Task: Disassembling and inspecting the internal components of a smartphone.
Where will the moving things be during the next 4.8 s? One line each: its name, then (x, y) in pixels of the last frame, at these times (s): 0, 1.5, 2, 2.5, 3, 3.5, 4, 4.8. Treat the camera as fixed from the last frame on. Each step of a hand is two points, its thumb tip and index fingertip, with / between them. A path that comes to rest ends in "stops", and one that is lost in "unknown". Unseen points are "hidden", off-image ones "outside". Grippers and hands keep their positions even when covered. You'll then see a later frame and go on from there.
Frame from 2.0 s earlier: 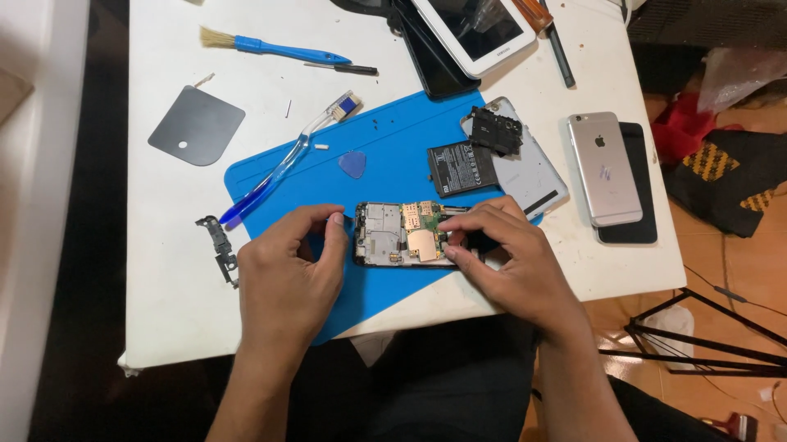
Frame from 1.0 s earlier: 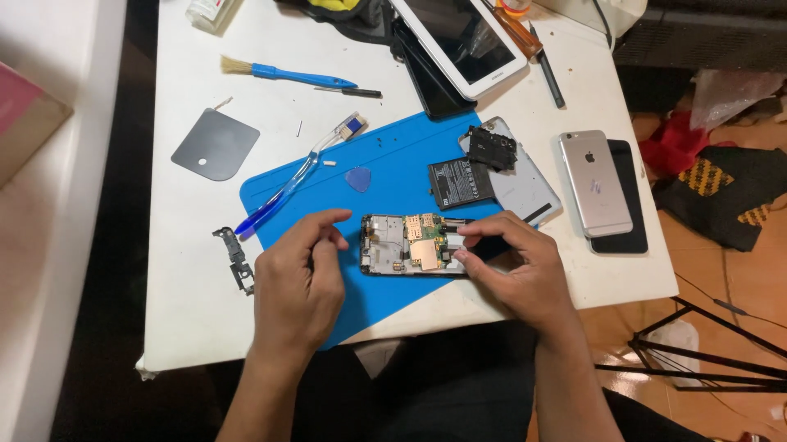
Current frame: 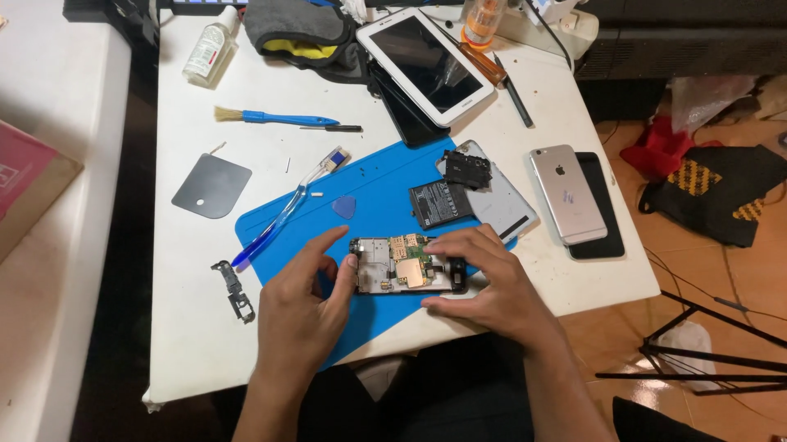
opened smartphone chassis with circuit board: (408, 264) (387, 268) (387, 271) (379, 264) (380, 262) stops
black plastic speaker cover: (457, 274) (439, 278) (439, 280) (429, 279) stops
left hand: (351, 262)/(346, 228) (305, 264)/(321, 237) (407, 312)/(407, 304) (401, 305)/(404, 296) (398, 304)/(404, 298) (370, 290)/(370, 276) (402, 317)/(389, 305) (403, 319)/(400, 318)
right hand: (425, 306)/(426, 252) (428, 316)/(447, 246) (437, 315)/(426, 275) (421, 307)/(423, 273) (425, 295)/(426, 261) (424, 309)/(417, 270) (428, 302)/(415, 272) (428, 301)/(416, 283)

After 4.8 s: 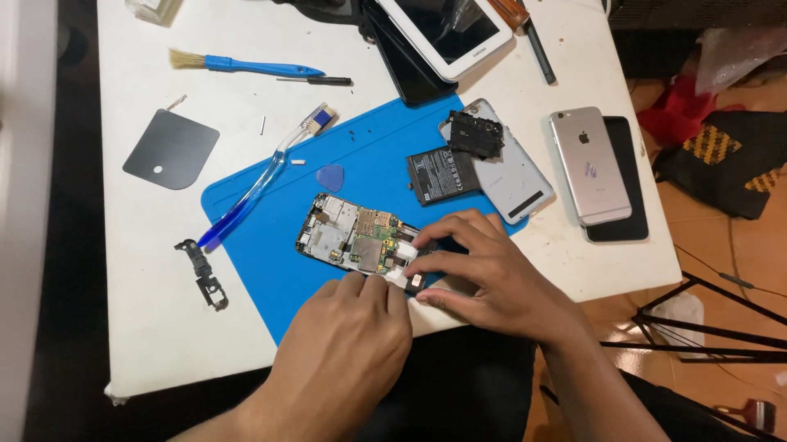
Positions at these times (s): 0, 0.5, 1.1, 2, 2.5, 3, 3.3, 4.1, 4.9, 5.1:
opened smartphone chassis with circuit board: (365, 243) (368, 239) (367, 239) (368, 234) (368, 235) (366, 232) (367, 231) (368, 228) (359, 229) (359, 227)
small black precision screwdriver: hidden hidden hidden (397, 286) hidden hidden hidden hidden (298, 316) (325, 300)
black plastic speaker cover: (419, 277) (419, 278) (419, 276) hidden hidden hidden hidden (412, 271) (384, 280) (384, 278)
left hand: (390, 314)/(387, 312) (399, 311)/(403, 290) (387, 324)/(389, 298) (393, 298)/(395, 287) (386, 312)/(392, 303) (398, 296)/(392, 302) (385, 303)/(397, 300) (391, 298)/(392, 304) (320, 320)/(309, 300) (325, 307)/(335, 301)
right hand: (419, 295)/(406, 275) (415, 298)/(406, 276) (415, 294)/(406, 279) (422, 288)/(410, 270) (413, 291)/(408, 270) (414, 290)/(406, 269) (418, 284)/(409, 265) (411, 291)/(401, 259) (403, 286)/(401, 261) (403, 286)/(401, 256)

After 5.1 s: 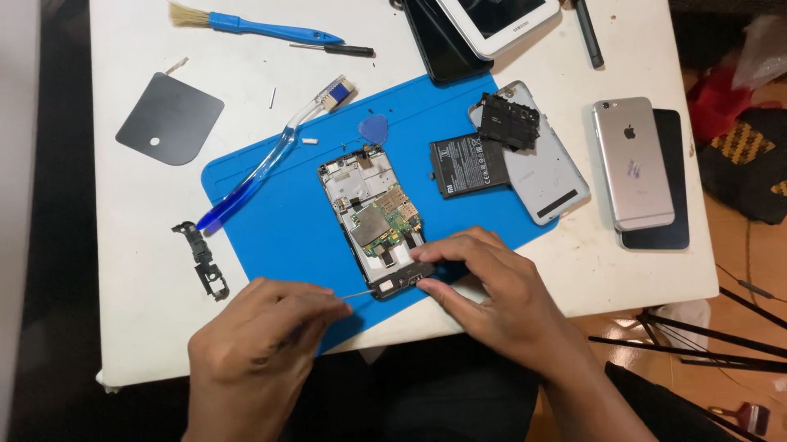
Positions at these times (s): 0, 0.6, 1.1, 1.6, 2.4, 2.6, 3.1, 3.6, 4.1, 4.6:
small black precision screwdriver: (334, 301) (379, 260) (412, 262) hidden hidden hidden hidden hidden hidden hidden
black plastic speaker cover: (400, 280) (421, 267) hidden hidden hidden hidden hidden hidden hidden hidden
left hand: (334, 308)/(345, 302) (396, 282)/(387, 241) (409, 272)/(427, 255) (427, 289)/(447, 284) (422, 276)/(440, 277) (428, 289)/(450, 284) (424, 283)/(422, 297) (430, 295)/(427, 307) (433, 296)/(443, 291) (428, 289)/(429, 284)
right hand: (419, 289)/(421, 258) (431, 280)/(433, 248) (433, 276)/(431, 262) (406, 313)/(424, 276) (419, 278)/(422, 254) (413, 285)/(429, 285) (422, 291)/(424, 294) (416, 293)/(417, 283) (430, 293)/(413, 276) (416, 290)/(408, 293)

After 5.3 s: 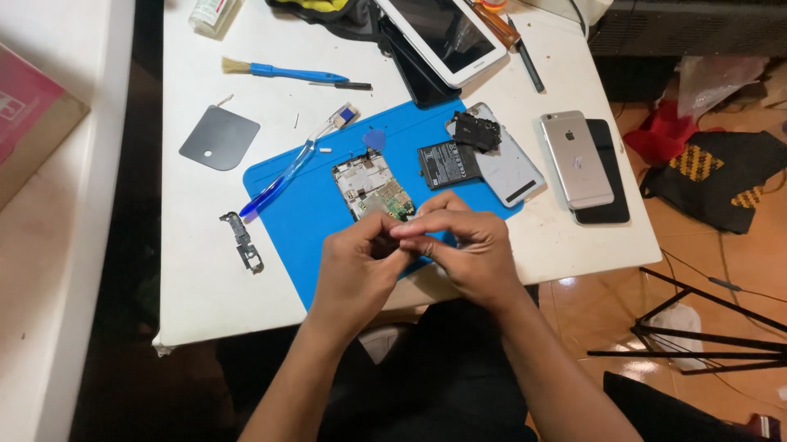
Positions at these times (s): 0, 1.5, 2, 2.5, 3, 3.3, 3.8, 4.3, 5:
opened smartphone chassis with circuit board: (376, 203) (376, 203) (375, 205) (372, 206) (372, 206) (371, 205) (372, 205) (370, 205) (360, 213)
small black precision screwdriver: hidden hidden hidden (365, 209) (392, 226) (395, 227) hidden hidden hidden
left hand: (409, 242)/(410, 240) (418, 243)/(415, 238) (393, 219)/(391, 218) (383, 214)/(381, 198) (409, 232)/(409, 224) (411, 230)/(414, 220) (411, 239)/(428, 210) (409, 248)/(434, 244) (395, 245)/(425, 234)
right hand: (397, 245)/(401, 230) (403, 239)/(399, 230) (415, 252)/(412, 231) (402, 256)/(395, 243) stops

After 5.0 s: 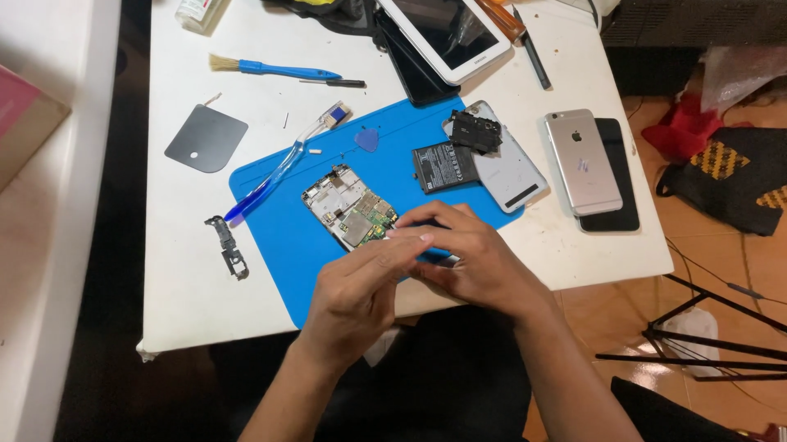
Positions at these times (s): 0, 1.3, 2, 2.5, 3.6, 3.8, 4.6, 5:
left hand: (392, 257)/(423, 247) (413, 248)/(434, 236) (416, 258)/(436, 268) (416, 254)/(439, 248) (426, 258)/(439, 248) (423, 263)/(437, 262) (415, 256)/(430, 232) (411, 258)/(401, 248)
right hand: (404, 267)/(388, 238) (404, 272)/(398, 243) (399, 276)/(391, 247) (399, 272)/(403, 255) (402, 267)/(406, 252) (402, 268)/(402, 252) (425, 250)/(406, 233) (406, 267)/(413, 255)

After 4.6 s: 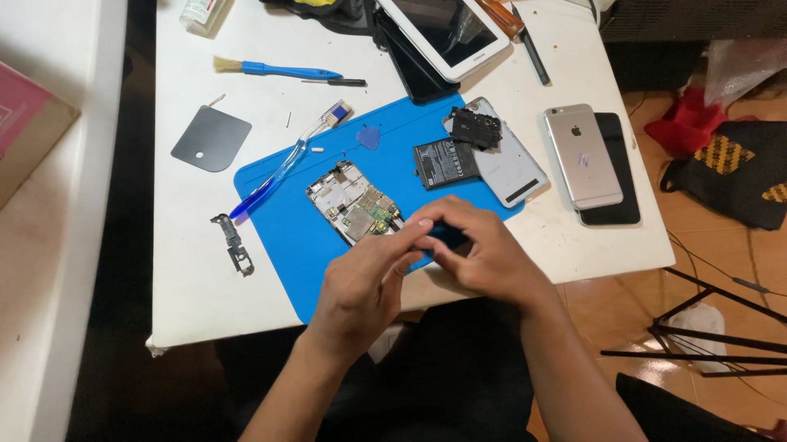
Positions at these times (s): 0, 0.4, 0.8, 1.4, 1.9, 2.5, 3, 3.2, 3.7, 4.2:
left hand: (415, 249)/(430, 226) (412, 252)/(402, 242) (418, 253)/(404, 234) (410, 250)/(392, 219) (422, 254)/(407, 222) (414, 249)/(409, 209) (359, 226)/(371, 208) (405, 291)/(381, 250) (396, 281)/(386, 256) (389, 277)/(381, 255)
right hand: (426, 245)/(407, 228) (407, 260)/(413, 249) (401, 264)/(403, 249) (398, 268)/(403, 253) (393, 275)/(398, 252) (389, 253)/(370, 250) (406, 272)/(394, 237) (403, 266)/(390, 251) (399, 261)/(394, 245) (406, 260)/(395, 243)

